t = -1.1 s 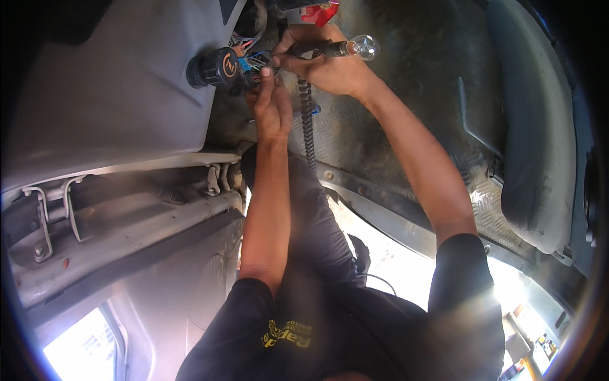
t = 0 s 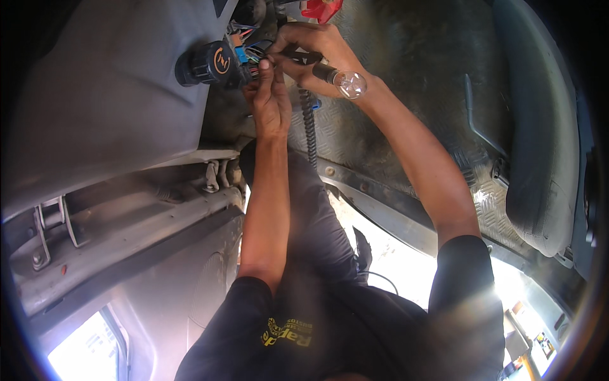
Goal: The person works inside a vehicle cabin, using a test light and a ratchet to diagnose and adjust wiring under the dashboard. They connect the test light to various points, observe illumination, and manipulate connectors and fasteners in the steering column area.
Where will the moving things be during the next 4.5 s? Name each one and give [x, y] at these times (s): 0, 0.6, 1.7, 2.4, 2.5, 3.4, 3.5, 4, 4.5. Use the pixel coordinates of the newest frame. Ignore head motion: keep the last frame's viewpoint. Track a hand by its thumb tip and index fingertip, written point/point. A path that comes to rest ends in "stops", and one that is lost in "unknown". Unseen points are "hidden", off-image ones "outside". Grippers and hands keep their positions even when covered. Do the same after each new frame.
test light with bulb and coiled cord: [322, 70] [330, 49] [333, 24] [333, 30] [334, 31] [331, 58] [332, 58] [335, 31] [328, 26]
left hand: [264, 65]/[267, 65] [267, 65]/[267, 70] [270, 70]/[262, 62] [266, 68]/[258, 62] [262, 66]/[261, 65] [261, 64]/[261, 56] [261, 65]/[259, 57] [258, 65]/[255, 56] [264, 67]/[260, 52]

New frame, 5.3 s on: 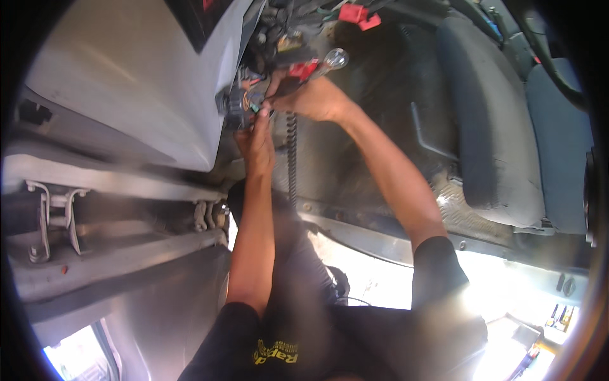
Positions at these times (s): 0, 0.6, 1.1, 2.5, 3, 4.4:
test light with bulb and coiled cord: [306, 76] [321, 95] [301, 76] [285, 101] stops
left hand: [260, 113]/[250, 101] [257, 117]/[251, 107] [259, 120]/[256, 110] [263, 159]/[264, 148] unknown
right hand: [266, 109]/[270, 99] [271, 106]/[279, 101] [263, 99]/[277, 88] [257, 108]/[261, 103] [250, 104]/[253, 98] [258, 104]/[259, 99]

